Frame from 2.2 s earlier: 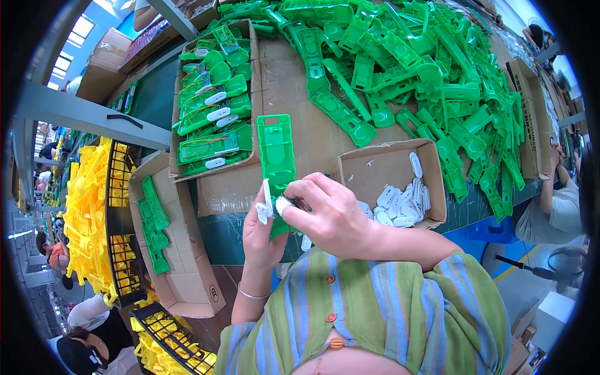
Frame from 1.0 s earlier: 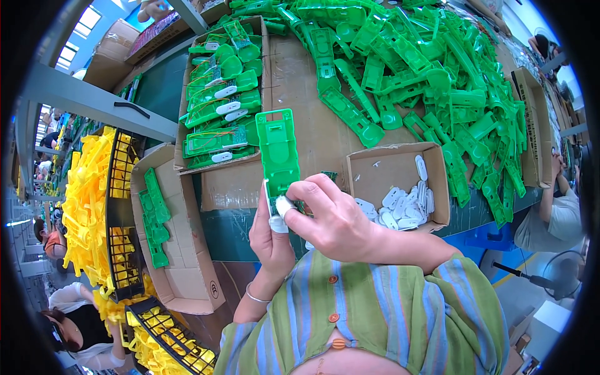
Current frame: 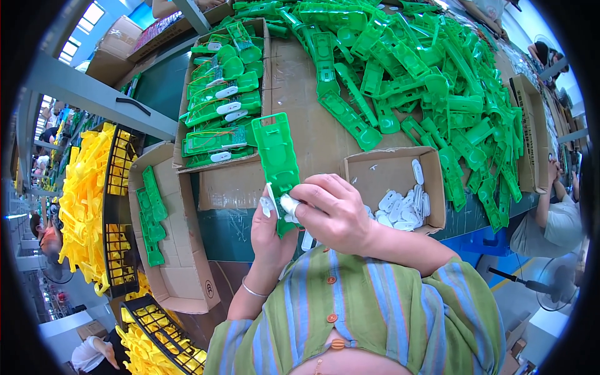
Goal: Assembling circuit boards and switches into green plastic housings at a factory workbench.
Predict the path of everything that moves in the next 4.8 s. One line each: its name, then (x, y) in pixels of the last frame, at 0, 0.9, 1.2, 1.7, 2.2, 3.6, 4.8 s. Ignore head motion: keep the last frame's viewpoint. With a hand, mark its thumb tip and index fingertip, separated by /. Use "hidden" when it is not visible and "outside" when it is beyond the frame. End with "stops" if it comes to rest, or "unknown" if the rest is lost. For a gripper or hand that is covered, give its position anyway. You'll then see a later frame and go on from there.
green plastic housing: (277, 171) (300, 179) (300, 170) (302, 172) (282, 173) (246, 166) (261, 183)
circuit board with wires: (284, 199) (299, 195) (304, 194) (294, 195) (285, 197) (255, 195) (294, 212)
white oval switch plate: (273, 200) (288, 219) (292, 203) (314, 198) (274, 194) (240, 192) (280, 224)
left hand: (266, 204)/(280, 177) (302, 224)/(292, 190) (299, 219)/(292, 183) (313, 221)/(289, 170) (265, 203)/(280, 181) (239, 195)/(248, 172) (320, 227)/(277, 180)
right hand: (304, 216)/(305, 208) (303, 220)/(308, 190) (303, 203)/(302, 169) (319, 194)/(296, 167) (304, 208)/(298, 194) (342, 169)/(334, 159) (306, 234)/(304, 213)

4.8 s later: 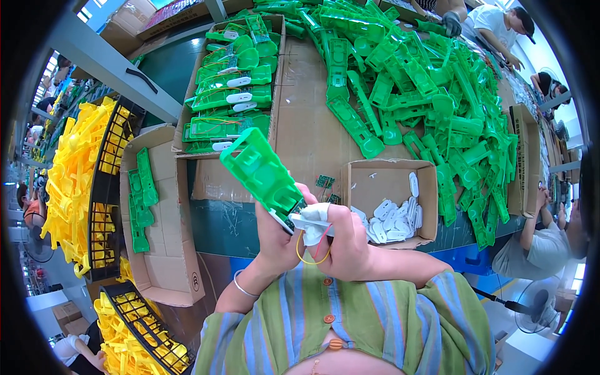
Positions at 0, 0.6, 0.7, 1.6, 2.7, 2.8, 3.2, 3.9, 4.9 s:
green plastic housing: (266, 177) (260, 180) (261, 180) (305, 204) (311, 179) (269, 151) (227, 115) stops
green plastic housing: (355, 128) (355, 128) (355, 128) (355, 128) (355, 128) (352, 125) (345, 118) (351, 130) (325, 170)
circuit board with wires: (296, 210) (291, 217) (292, 219) (297, 232) (301, 211) (273, 179) (237, 119) (241, 115) (241, 115)
white oval switch plate: (280, 221) (275, 224) (277, 227) (286, 227) (289, 206) (257, 170) (228, 123) (234, 123) (234, 123)
left hand: (323, 227)/(285, 176) (302, 220)/(279, 178) (303, 222)/(281, 177) (302, 243)/(299, 191) (304, 223)/(310, 180) (280, 185)/(270, 151) (230, 133)/(200, 121) (360, 133)/(357, 136) (340, 216)/(304, 159)
right hand: (309, 232)/(311, 211) (318, 223)/(331, 197) (317, 223)/(328, 197) (330, 175)/(319, 146) (328, 159)/(324, 133) (342, 138)/(341, 118) (360, 137)/(359, 129) (388, 210)/(382, 203) (337, 196)/(338, 184)

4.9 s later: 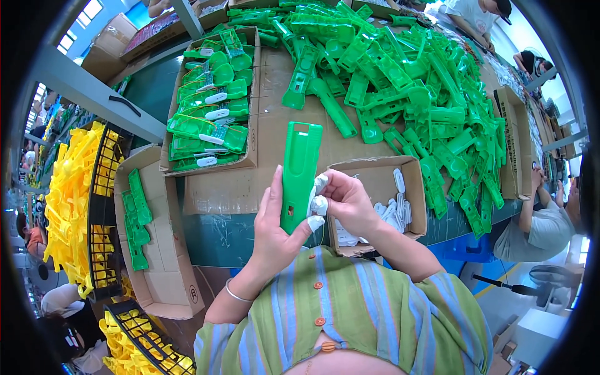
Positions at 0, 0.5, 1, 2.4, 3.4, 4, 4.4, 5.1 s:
green plastic housing: (300, 176) (246, 180) (226, 185) (248, 176) (262, 175) (259, 175) (246, 170) (254, 163)
circuit board with wires: (307, 188) (307, 188) (270, 196) (261, 201) (270, 203) (277, 214) (265, 200) (263, 202)
white oval switch plate: (313, 200) (255, 195) (239, 203) (246, 205) (261, 205) (255, 216) (241, 200) (247, 202)
left hand: (319, 220)/(279, 167) (258, 205)/(249, 182) (243, 210)/(238, 182) (243, 213)/(257, 189) (251, 210)/(267, 194) (278, 218)/(272, 193) (264, 202)/(261, 176) (274, 209)/(266, 177)
right hand: (315, 200)/(315, 189) (325, 168)/(325, 164) (286, 188)/(278, 184) (281, 223)/(271, 208) (292, 226)/(286, 209) (292, 215)/(288, 191) (293, 217)/(278, 186) (301, 186)/(303, 168)

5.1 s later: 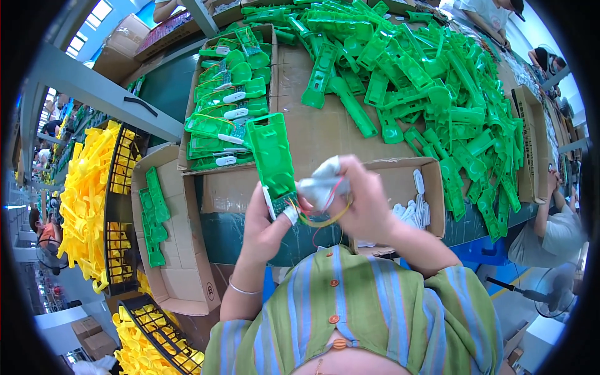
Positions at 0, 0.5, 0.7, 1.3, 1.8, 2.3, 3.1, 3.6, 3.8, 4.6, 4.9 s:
green plastic housing: (275, 164) (269, 170) (273, 170) (316, 204) (311, 196) (313, 179) (215, 98) stops
green plastic housing: (353, 107) (353, 107) (353, 107) (353, 107) (353, 107) (353, 107) (359, 160) (288, 162) (287, 168) (307, 188) (311, 194)
circuit board with wires: (284, 203) (293, 208) (292, 209) (311, 239) (303, 233) (308, 209) (220, 98) stops
white oval switch plate: (268, 202) (281, 216) (283, 216) (297, 233) (291, 228) (297, 206) hidden hidden hidden hidden hidden
white oval switch plate: hidden hidden hidden hidden hidden hidden hidden (398, 185) (392, 192) (332, 213) (326, 211)
left hand: (294, 210)/(287, 177) (302, 213)/(288, 186) (310, 217)/(288, 188) (319, 249)/(319, 204) (312, 246)/(307, 190) (319, 219)/(314, 179) (305, 155)/(303, 121) (308, 192)/(303, 163) (311, 195)/(299, 167) (325, 221)/(301, 178) (319, 220)/(310, 182)
right hand: (323, 187)/(325, 170) (311, 216)/(315, 198) (309, 216)/(312, 199) (329, 164)/(318, 144) (326, 178)/(312, 146) (325, 151)/(325, 127) (380, 149)/(363, 136) (411, 194)/(410, 182) (406, 197)/(400, 183) (337, 215)/(332, 206) (327, 209)/(335, 190)

